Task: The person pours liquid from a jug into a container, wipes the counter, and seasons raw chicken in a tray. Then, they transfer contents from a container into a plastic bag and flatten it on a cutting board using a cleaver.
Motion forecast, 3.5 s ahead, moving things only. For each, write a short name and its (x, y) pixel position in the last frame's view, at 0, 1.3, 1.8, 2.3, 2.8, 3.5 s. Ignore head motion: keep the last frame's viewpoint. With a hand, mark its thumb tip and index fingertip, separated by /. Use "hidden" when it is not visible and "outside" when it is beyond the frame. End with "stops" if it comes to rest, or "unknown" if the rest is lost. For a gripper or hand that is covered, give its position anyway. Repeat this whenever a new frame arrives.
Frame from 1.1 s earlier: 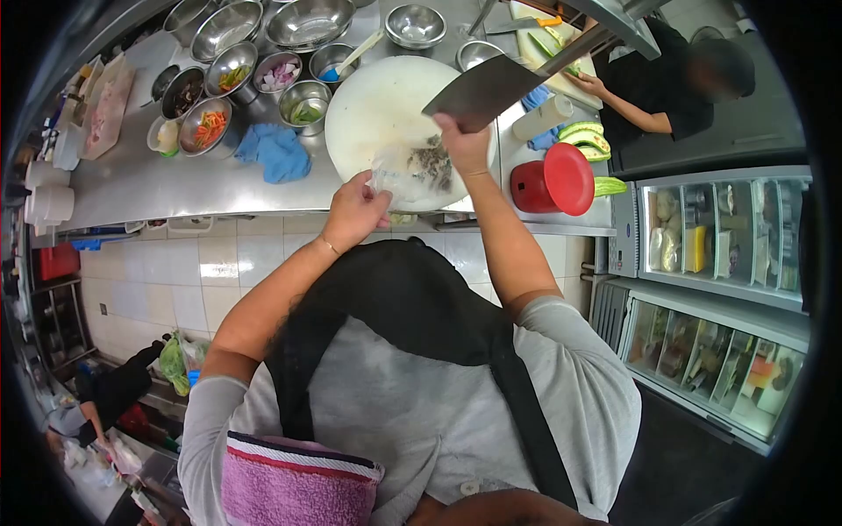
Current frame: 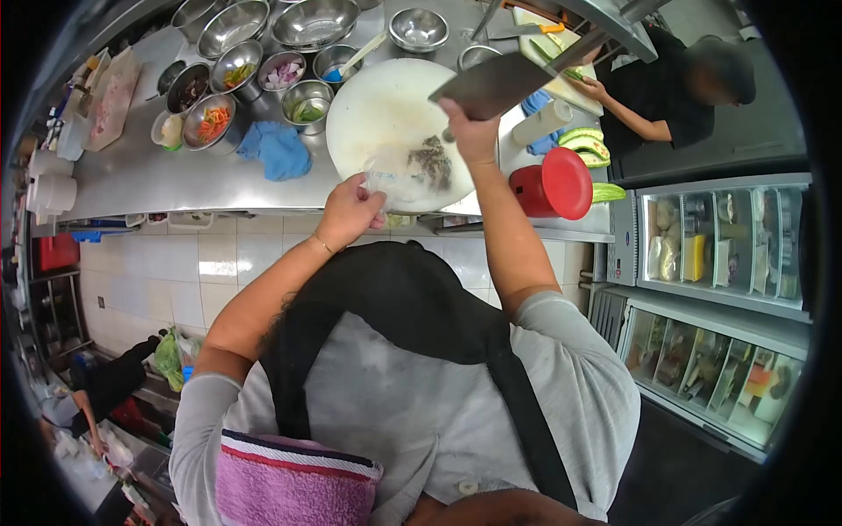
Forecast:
steel cleaver: (488, 87) (420, 70) (462, 98) (429, 90) (442, 78) (431, 103)
right hand: (440, 99)/(442, 100) (402, 106)/(407, 107) (428, 113)/(429, 114) (398, 117)/(401, 115) (406, 114)/(411, 110) (407, 134)/(411, 130)

